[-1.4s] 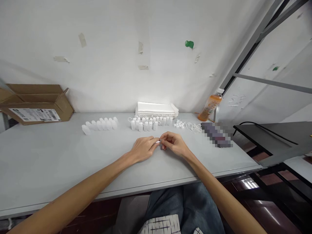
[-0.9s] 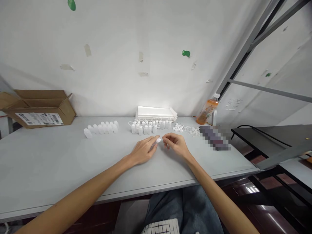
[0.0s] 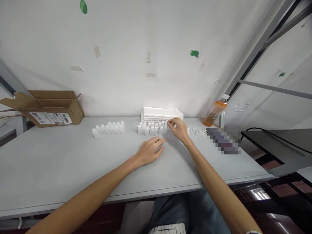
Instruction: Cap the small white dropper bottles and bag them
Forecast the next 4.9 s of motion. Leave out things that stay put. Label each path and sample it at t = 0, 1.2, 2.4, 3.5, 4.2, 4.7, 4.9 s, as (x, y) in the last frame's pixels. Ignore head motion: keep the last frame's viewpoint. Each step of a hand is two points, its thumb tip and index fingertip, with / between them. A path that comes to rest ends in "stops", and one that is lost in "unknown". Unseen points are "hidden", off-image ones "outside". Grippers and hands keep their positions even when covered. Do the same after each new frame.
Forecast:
small white dropper bottle: (121, 129) (116, 132) (151, 134) (164, 144) stops
thin white tether with tip cap: hidden hidden (198, 134) (170, 142) stops
left hand: (163, 147)/(166, 142) (123, 127)/(123, 124) (155, 137)/(154, 134) (167, 145)/(167, 147) (169, 148)/(169, 144) (169, 148)/(169, 146) (169, 148)/(170, 146)
right hand: (169, 123)/(168, 125) (191, 131)/(188, 132) (198, 136)/(198, 134) (171, 142)/(170, 144) (172, 143)/(171, 144) (173, 144)/(169, 144) (172, 144)/(169, 144)

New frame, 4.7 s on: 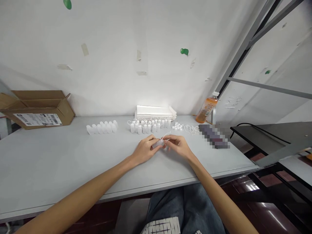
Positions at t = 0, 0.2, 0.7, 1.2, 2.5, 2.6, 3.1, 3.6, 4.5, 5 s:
thin white tether with tip cap: (163, 138) (163, 139) (163, 140) (162, 142) (164, 139) (164, 139) (166, 140) (168, 143) (166, 149) (167, 149)

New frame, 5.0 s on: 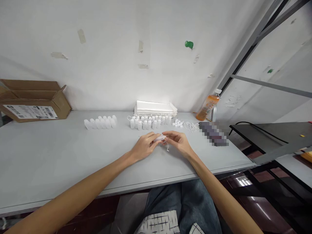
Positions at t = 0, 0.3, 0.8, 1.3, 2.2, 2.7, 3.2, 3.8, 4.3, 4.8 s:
small white dropper bottle: (160, 138) (161, 140) (162, 140) (162, 140) (157, 136) (154, 135) (154, 138) (152, 137) (152, 137) (154, 135)
thin white tether with tip cap: (168, 146) (164, 140) (165, 142) (164, 140) (168, 137) (157, 136) (158, 147) hidden hidden hidden
white dropper nozzle cap: hidden hidden hidden hidden hidden hidden (179, 128) (162, 133) (156, 136) (158, 134)
left hand: (160, 140)/(163, 138) (159, 141)/(164, 136) (157, 141)/(166, 139) (155, 141)/(165, 140) (159, 138)/(159, 137) (159, 133)/(153, 139) (163, 140)/(156, 144) (150, 139)/(148, 141) (150, 139)/(149, 140) (154, 135)/(154, 138)
right hand: (165, 139)/(162, 135) (166, 140)/(160, 139) (166, 141)/(163, 140) (166, 141)/(164, 140) (179, 125)/(177, 127) (183, 125)/(181, 126) (178, 130)/(177, 130) (163, 133)/(161, 132) (156, 138)/(155, 135) (159, 135)/(157, 132)

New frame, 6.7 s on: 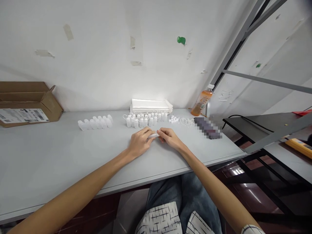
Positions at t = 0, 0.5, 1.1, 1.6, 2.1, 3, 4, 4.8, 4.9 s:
left hand: (153, 136)/(155, 134) (156, 137)/(156, 136) (155, 137)/(159, 134) (155, 136)/(155, 120) (152, 132)/(155, 128) (152, 133)/(155, 130) (152, 133)/(155, 131) stops
right hand: (157, 130)/(161, 138) (157, 132)/(161, 138) (157, 133)/(163, 140) (162, 125)/(161, 133) (163, 126)/(162, 130) (160, 131)/(159, 130) (160, 132)/(159, 132) (158, 135)/(159, 132) (158, 134)/(158, 132)

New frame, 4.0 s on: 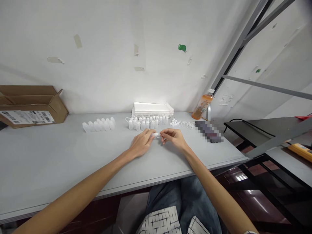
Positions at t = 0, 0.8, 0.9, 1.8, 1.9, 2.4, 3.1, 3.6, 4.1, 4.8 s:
small white dropper bottle: (155, 135) (156, 137) (156, 136) (168, 126) (168, 125) (161, 123) stops
white dropper nozzle cap: (158, 135) (158, 137) (158, 136) (170, 125) (170, 123) (163, 120) hidden hidden hidden hidden
small white dropper bottle: (112, 125) (112, 125) (112, 125) (112, 125) (112, 125) (112, 125) (112, 125) (112, 125) (110, 124) (124, 128)
left hand: (153, 135)/(157, 133) (154, 138)/(158, 137) (154, 137)/(158, 136) (156, 137)/(158, 131) (156, 138)/(159, 133) (156, 140)/(158, 141) (130, 112)/(133, 114) (114, 122)/(111, 122) (115, 124)/(114, 125) (128, 129)/(126, 129)
right hand: (161, 134)/(160, 134) (159, 137)/(160, 135) (159, 137)/(160, 134) (172, 124)/(171, 125) (174, 121)/(172, 122) (165, 118)/(162, 118) (166, 116)/(165, 115) (174, 115)/(171, 116) (190, 115)/(186, 117) (184, 126)/(183, 127)

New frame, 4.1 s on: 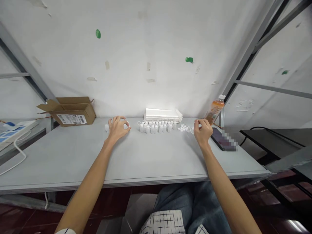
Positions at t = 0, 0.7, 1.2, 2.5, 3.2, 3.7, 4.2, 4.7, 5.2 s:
small white dropper bottle: (125, 127) (137, 130) (140, 133) (156, 138) stops
thin white tether with tip cap: hidden hidden (193, 128) (175, 135) (169, 138) (162, 141) (161, 139) stops
left hand: (130, 127)/(128, 128) (140, 131)/(138, 132) (142, 135)/(141, 132) (159, 138)/(158, 141) (159, 141)/(159, 141) (157, 143)/(161, 139) (157, 142)/(161, 139) (160, 141)/(162, 135) (160, 139)/(159, 141)
right hand: (197, 121)/(194, 123) (193, 132)/(192, 132) (195, 128)/(193, 128) (182, 137)/(177, 134) (170, 138)/(168, 139) (163, 141)/(160, 140) stops

